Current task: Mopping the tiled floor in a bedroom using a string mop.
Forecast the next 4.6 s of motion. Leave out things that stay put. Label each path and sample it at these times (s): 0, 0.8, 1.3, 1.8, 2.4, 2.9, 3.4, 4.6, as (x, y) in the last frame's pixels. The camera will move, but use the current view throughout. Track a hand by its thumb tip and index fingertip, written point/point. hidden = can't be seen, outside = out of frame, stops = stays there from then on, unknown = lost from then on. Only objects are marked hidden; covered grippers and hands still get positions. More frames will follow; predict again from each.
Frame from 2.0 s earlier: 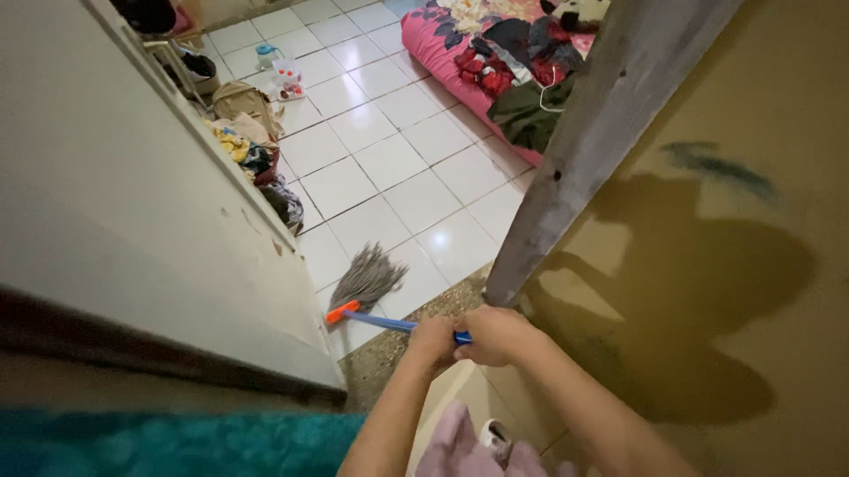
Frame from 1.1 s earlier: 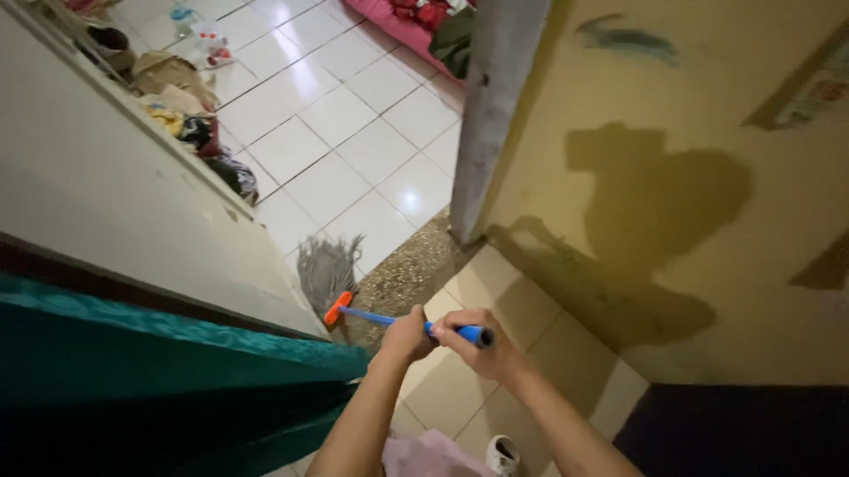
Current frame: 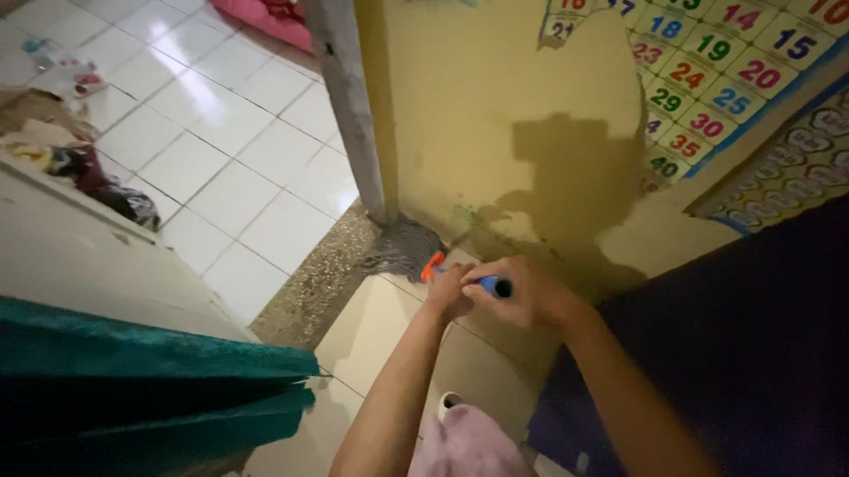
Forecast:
string mop with blue handle and grey head: (434, 268) (238, 421) (324, 400) (464, 292) (341, 372) (238, 430) (321, 396) (343, 306)
left hand: (471, 286)/(473, 267) (294, 431)/(299, 405) (391, 356)/(394, 342) (505, 349)/(503, 326) (420, 344)/(413, 335) (320, 368)/(317, 371) (419, 347)/(416, 343) (424, 366)/(427, 348)
right hand: (469, 294)/(467, 284) outside/(206, 474) (365, 389)/(364, 380) (530, 364)/(527, 350) (401, 363)/(397, 351) (281, 382)/(283, 380) (433, 348)/(434, 349) (415, 383)/(414, 380)

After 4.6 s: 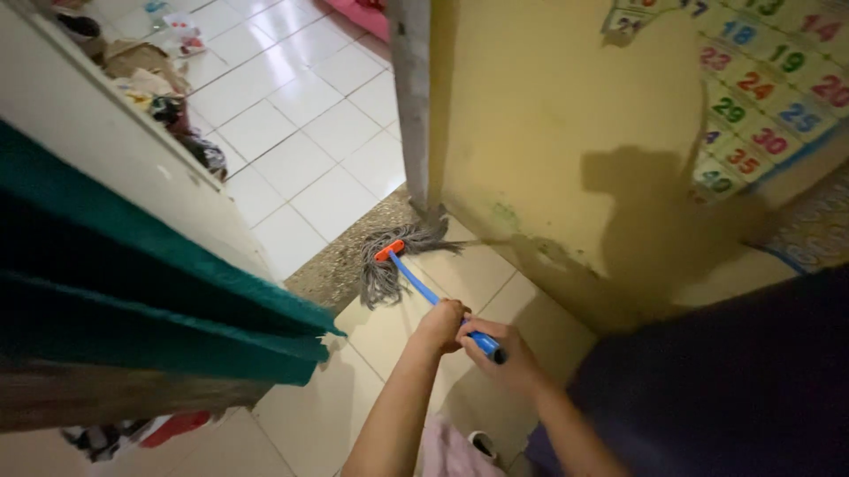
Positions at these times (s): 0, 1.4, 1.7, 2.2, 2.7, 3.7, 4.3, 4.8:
string mop with blue handle and grey head: (398, 262) (483, 239) (521, 256) (414, 331) (317, 370) (473, 268) (571, 305) (418, 370)
left hand: (463, 335)/(468, 319) (527, 311)/(525, 282) (539, 324)/(545, 310) (503, 333)/(490, 324) (394, 375)/(386, 364) (535, 341)/(523, 310) (634, 342)/(619, 326) (508, 374)/(496, 361)
right hand: (464, 341)/(463, 338) (554, 325)/(555, 316) (555, 334)/(556, 324) (498, 340)/(499, 334) (384, 400)/(386, 394) (567, 371)/(567, 357) (673, 338)/(667, 337) (515, 383)/(510, 374)

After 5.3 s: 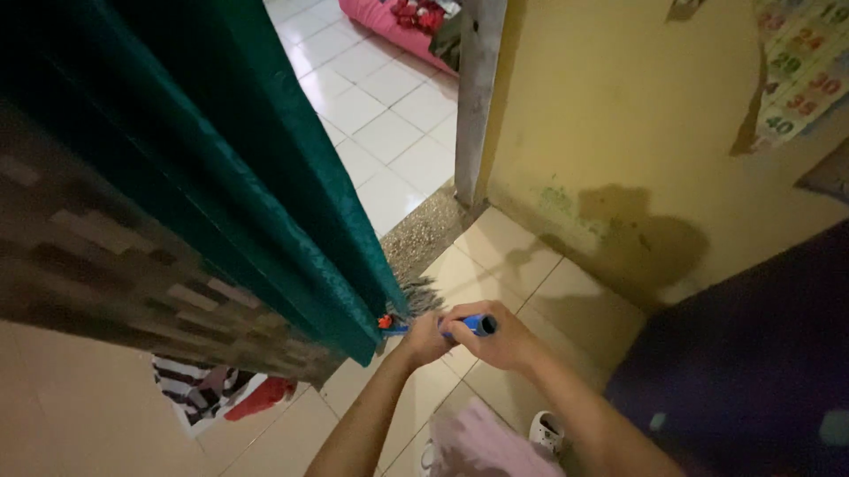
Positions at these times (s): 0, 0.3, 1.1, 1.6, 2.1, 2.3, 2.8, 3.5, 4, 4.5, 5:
string mop with blue handle and grey head: (398, 326) (419, 321) (622, 227) (620, 243) (560, 289) (511, 303) (355, 370) (366, 421) (542, 325) (615, 328) (385, 418)
left hand: (465, 341)/(455, 328) (468, 333)/(465, 329) (625, 276)/(628, 261) (685, 284)/(691, 267) (650, 273)/(642, 264) (602, 284)/(601, 269) (439, 324)/(434, 326) (456, 421)/(435, 399) (603, 397)/(588, 363) (635, 381)/(642, 362) (484, 396)/(474, 383)
right hand: (451, 330)/(446, 332) (454, 329)/(464, 339) (656, 290)/(656, 284) (704, 271)/(699, 269) (678, 266)/(671, 257) (621, 268)/(615, 265) (432, 317)/(436, 329) (433, 453)/(444, 451) (618, 418)/(626, 416) (670, 402)/(662, 389) (473, 406)/(470, 401)

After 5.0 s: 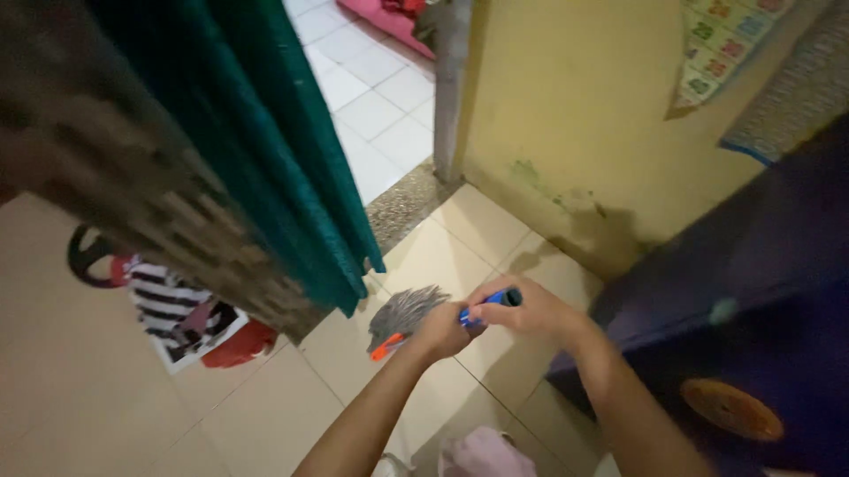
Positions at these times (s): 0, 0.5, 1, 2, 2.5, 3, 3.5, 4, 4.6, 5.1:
string mop with blue handle and grey head: (397, 339) (275, 379) (335, 370) (476, 271) (428, 230) (455, 239) (506, 320) (520, 255) (570, 283) (560, 241)
left hand: (484, 327)/(475, 319) (360, 355)/(356, 347) (437, 366)/(429, 360) (534, 340)/(527, 307) (454, 346)/(441, 318) (476, 342)/(461, 312) (580, 367)/(590, 349) (552, 360)/(550, 332) (634, 352)/(628, 310) (581, 359)/(580, 329)
right hand: (478, 317)/(475, 317) (338, 355)/(342, 359) (422, 361)/(423, 365) (549, 338)/(551, 341) (464, 304)/(466, 305) (539, 311)/(541, 305) (574, 354)/(577, 340) (560, 357)/(562, 344) (648, 346)/(649, 343) (594, 335)/(597, 334)

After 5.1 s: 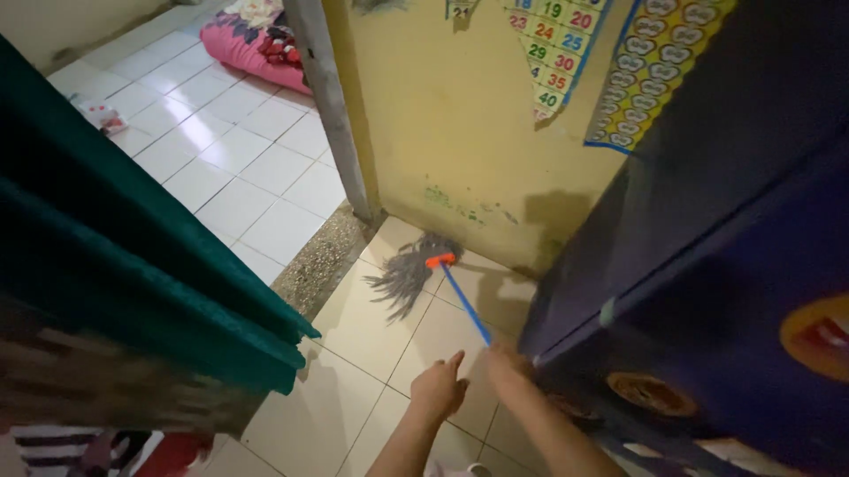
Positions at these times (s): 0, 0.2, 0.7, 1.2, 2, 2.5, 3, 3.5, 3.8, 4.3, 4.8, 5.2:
string mop with blue handle and grey head: (443, 266) (435, 257) (412, 311) (365, 343) (165, 403) (327, 383) (460, 381) outside outside outside (324, 400) (369, 382)
left hand: (461, 381)/(459, 350) (426, 384)/(423, 357) (441, 371)/(438, 329) (424, 361)/(419, 359) (241, 403)/(240, 400) (408, 400)/(391, 376) (526, 400)/(517, 384) (353, 460)/(346, 458) outside outside/(225, 472) (412, 451)/(407, 431) (453, 461)/(447, 435)
right hand: (490, 352)/(495, 350) (497, 329)/(500, 325) (461, 382)/(459, 377) (378, 360)/(400, 373) (158, 423)/(181, 421) (378, 401)/(393, 417) (512, 407)/(513, 401) (317, 468)/(321, 464) outside outside outside (449, 472)/(441, 450)

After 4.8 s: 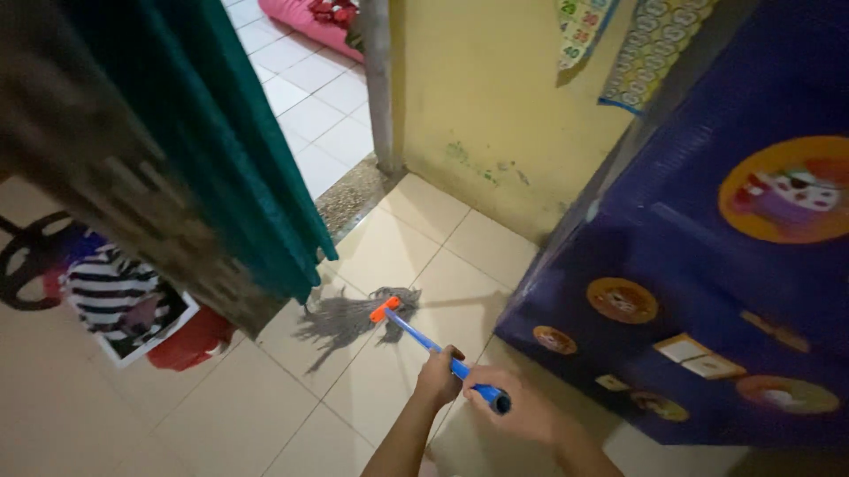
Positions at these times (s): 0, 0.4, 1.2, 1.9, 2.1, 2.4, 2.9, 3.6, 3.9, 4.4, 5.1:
string mop with blue handle and grey head: (391, 314) (434, 301) (357, 258) (389, 205) (396, 173) (377, 168) (382, 217) (380, 243) (365, 201) (363, 169) (439, 218)
left hand: (463, 370)/(458, 355) (506, 377)/(501, 355) (375, 326)/(389, 296) (385, 211)/(392, 191) (401, 186)/(404, 173) (409, 196)/(416, 180) (417, 262)/(424, 216) (428, 294)/(438, 294) (413, 261)/(415, 250) (402, 235)/(383, 200) (480, 263)/(478, 251)
right hand: (471, 397)/(470, 393) (515, 374)/(505, 359) (363, 325)/(362, 313) (384, 212)/(387, 211) (401, 186)/(397, 181) (412, 194)/(413, 190) (465, 198)/(465, 200) (421, 272)/(422, 272) (409, 230)/(416, 235) (408, 208)/(409, 212) (477, 244)/(481, 242)

